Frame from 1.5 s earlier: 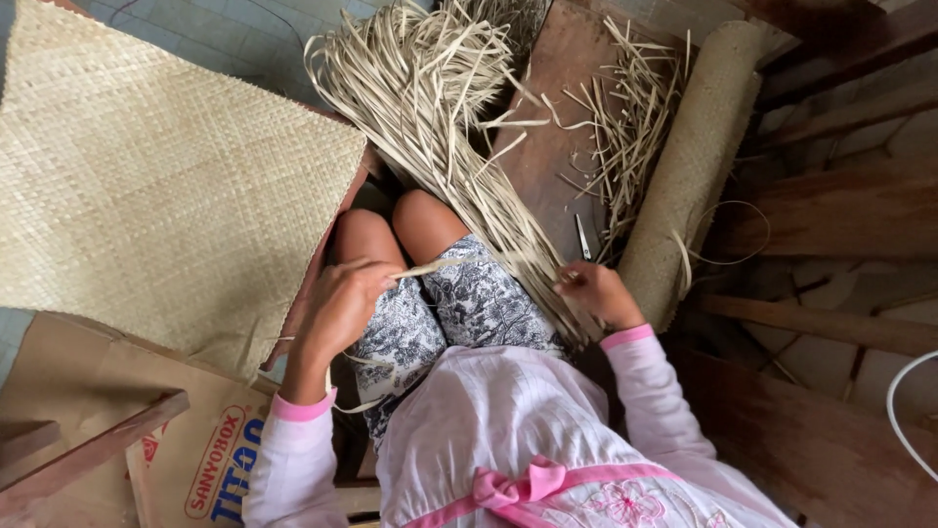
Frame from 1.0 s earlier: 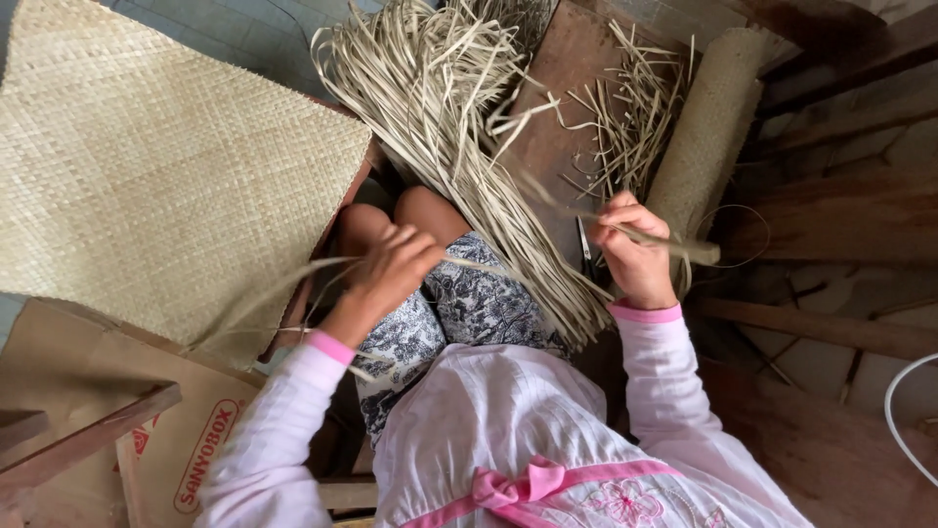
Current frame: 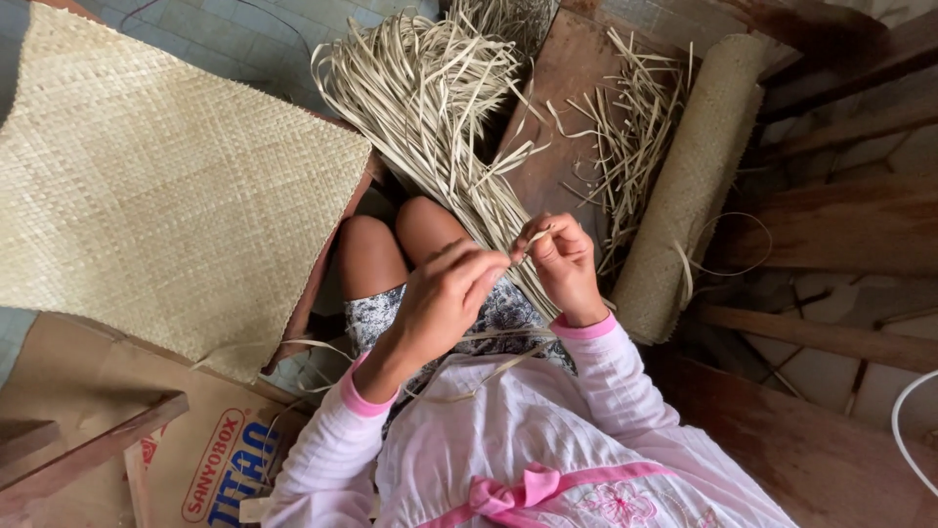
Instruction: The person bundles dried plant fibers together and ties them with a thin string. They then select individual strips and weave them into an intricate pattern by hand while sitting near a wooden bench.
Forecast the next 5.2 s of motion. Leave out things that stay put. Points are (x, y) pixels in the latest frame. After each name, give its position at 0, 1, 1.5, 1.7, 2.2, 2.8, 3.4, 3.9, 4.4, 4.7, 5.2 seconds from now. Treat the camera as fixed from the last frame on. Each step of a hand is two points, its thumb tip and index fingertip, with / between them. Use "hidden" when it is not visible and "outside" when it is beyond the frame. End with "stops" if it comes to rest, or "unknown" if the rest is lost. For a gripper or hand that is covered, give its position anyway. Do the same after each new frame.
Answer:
long split dried leaf strip: (525, 246) (529, 273) stops
left hand: (505, 273)/(516, 263) (522, 272)/(532, 274) (525, 278)/(530, 282) (525, 282)/(528, 285) (519, 284)/(519, 282) (520, 276)/(527, 279) (517, 275)/(522, 274) (525, 275)/(529, 275) (526, 275)/(530, 270) (526, 274)/(533, 270) (523, 280)/(528, 278)
right hand: (543, 236)/(540, 234) (530, 269)/(533, 266) (520, 280)/(530, 275) (519, 281)/(529, 276) (511, 280)/(520, 278) (515, 271)/(527, 269) (516, 270)/(523, 268) (522, 273)/(528, 271) (526, 268)/(531, 267) (526, 267)/(532, 268) (520, 274)/(527, 271)

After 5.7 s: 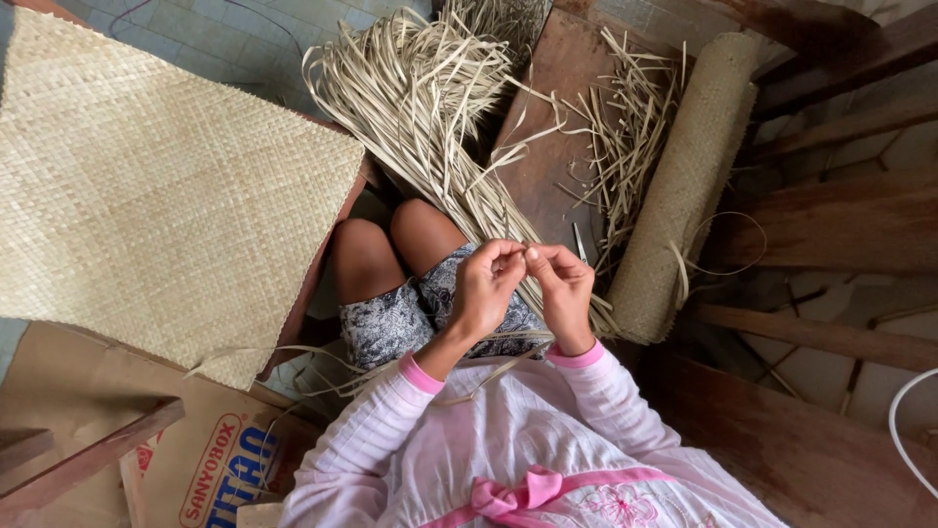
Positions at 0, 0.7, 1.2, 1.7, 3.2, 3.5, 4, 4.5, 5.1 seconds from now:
long split dried leaf strip: (526, 257) (535, 245) (547, 247) (609, 238) (540, 276) stops
left hand: (520, 261)/(526, 253) (525, 271)/(530, 265) (529, 275)/(531, 271) (386, 205)/(380, 198) (534, 275)/(536, 279) stops
right hand: (528, 247)/(524, 249) (579, 230)/(538, 224) (576, 209)/(550, 206) (693, 224)/(651, 192) (536, 273)/(539, 276) stops

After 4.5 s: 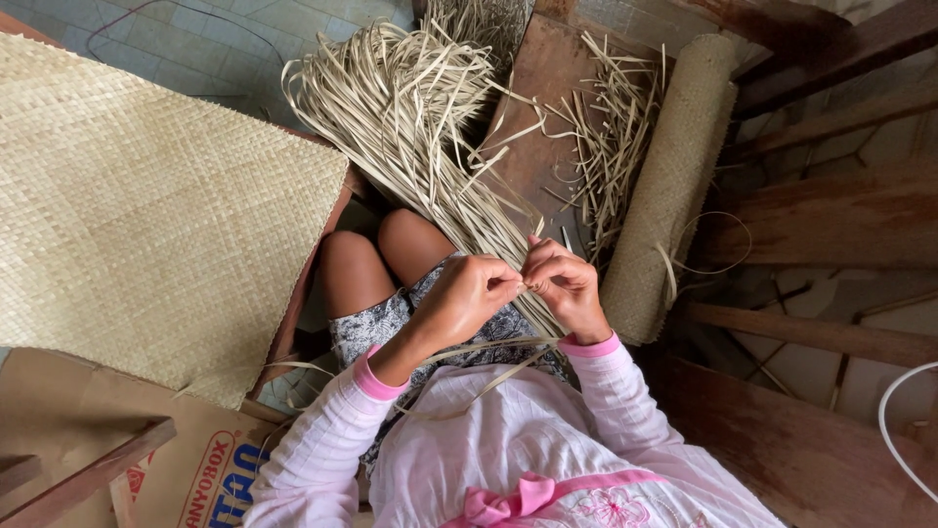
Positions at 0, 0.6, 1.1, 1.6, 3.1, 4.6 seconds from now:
long split dried leaf strip: (525, 286) (524, 286) (524, 287) (527, 287) (567, 256) (525, 301)
left hand: (517, 285)/(519, 297) (518, 286)/(523, 294) (517, 289)/(512, 298) (518, 291)/(512, 298) (587, 174)/(570, 180) (518, 300)/(516, 300)
right hand: (519, 282)/(524, 285) (519, 283)/(525, 285) (519, 283)/(524, 286) (520, 284)/(525, 284) (591, 247)/(590, 230) (518, 300)/(522, 297)

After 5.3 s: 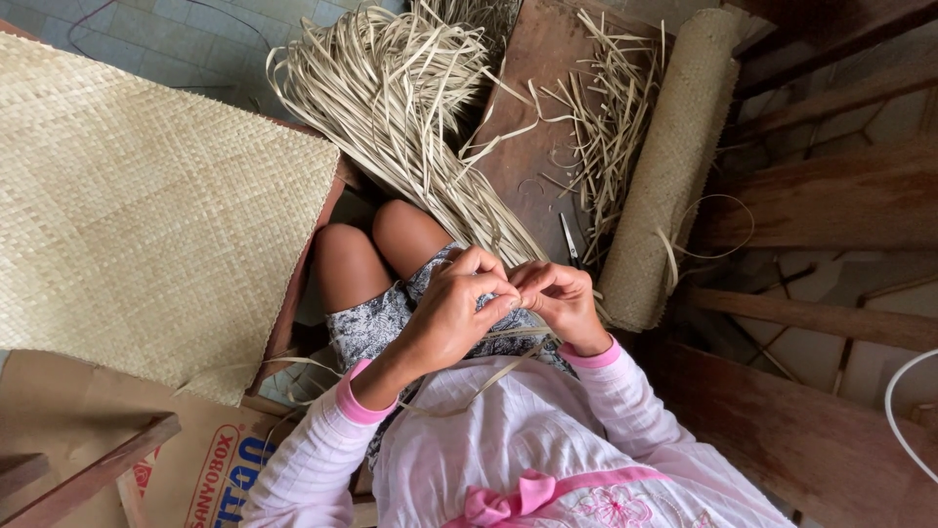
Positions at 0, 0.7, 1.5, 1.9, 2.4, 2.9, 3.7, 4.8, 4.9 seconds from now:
long split dried leaf strip: (522, 299) (522, 298) (523, 297) (527, 293) (521, 299) (538, 272) (567, 247) (537, 294) (538, 296)
left hand: (513, 301)/(514, 300) (511, 296)/(517, 299) (512, 294)/(513, 300) (520, 290)/(523, 285) (510, 295)/(512, 298) (535, 270)/(539, 265) (403, 189)/(406, 185) (527, 288)/(529, 284) (527, 291)/(527, 288)
right hand: (511, 300)/(520, 300) (509, 296)/(519, 296) (515, 295)/(524, 292) (523, 289)/(531, 287) (509, 298)/(518, 297) (541, 277)/(543, 269) (618, 243)/(609, 244) (535, 287)/(538, 287) (531, 289)/(535, 290)

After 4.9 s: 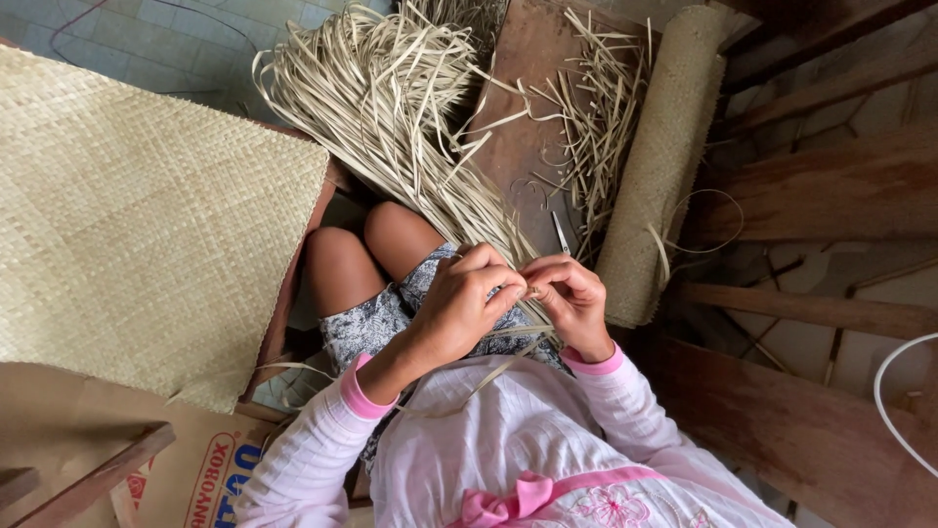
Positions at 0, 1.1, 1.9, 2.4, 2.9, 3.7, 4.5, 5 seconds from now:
long split dried leaf strip: (531, 293) (529, 295) (535, 294) (537, 285) (536, 264) (536, 270) stops
left hand: (520, 289)/(520, 286) (518, 292)/(525, 294) (524, 291)/(527, 300) (535, 284)/(542, 296) (522, 269)/(525, 264) (529, 267)/(536, 265) (526, 267)/(528, 270) (524, 270)/(526, 266)
right hand: (524, 286)/(528, 287) (523, 290)/(529, 291) (529, 290)/(534, 289) (542, 277)/(541, 276) (550, 262)/(534, 257) (535, 268)/(537, 255) (535, 272)/(538, 262) (525, 275)/(531, 269)

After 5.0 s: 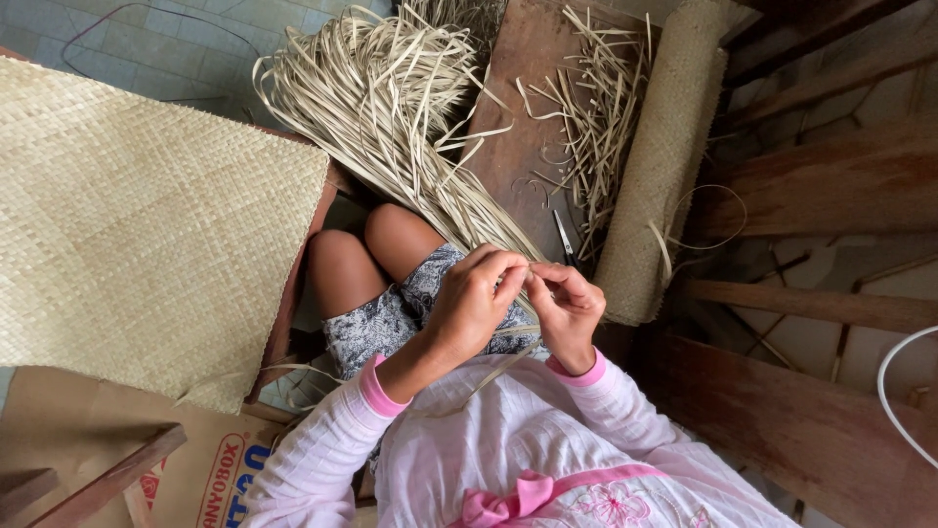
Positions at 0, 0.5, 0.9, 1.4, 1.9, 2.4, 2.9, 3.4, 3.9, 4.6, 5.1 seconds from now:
long split dried leaf strip: (528, 271) (525, 273) (529, 271) (527, 270) (523, 262) (543, 257) (542, 258) (544, 264) (547, 274) (652, 209) (654, 157)
left hand: (521, 269)/(524, 265) (516, 270)/(522, 266) (522, 270)/(528, 265) (515, 269)/(522, 269) (481, 264)/(483, 263) (563, 189)/(578, 162) (531, 265)/(544, 258) (533, 267)/(548, 251) (540, 267)/(558, 255) (481, 179)/(477, 178) (508, 210)/(508, 206)
right hand: (523, 274)/(529, 268) (522, 273)/(526, 270) (530, 271)/(533, 266) (526, 268)/(528, 263) (562, 253)/(562, 252) (562, 248)/(561, 248) (553, 251)/(547, 247) (552, 264)/(551, 246) (533, 271)/(540, 244) (878, 270)/(880, 239) (548, 221)/(530, 217)

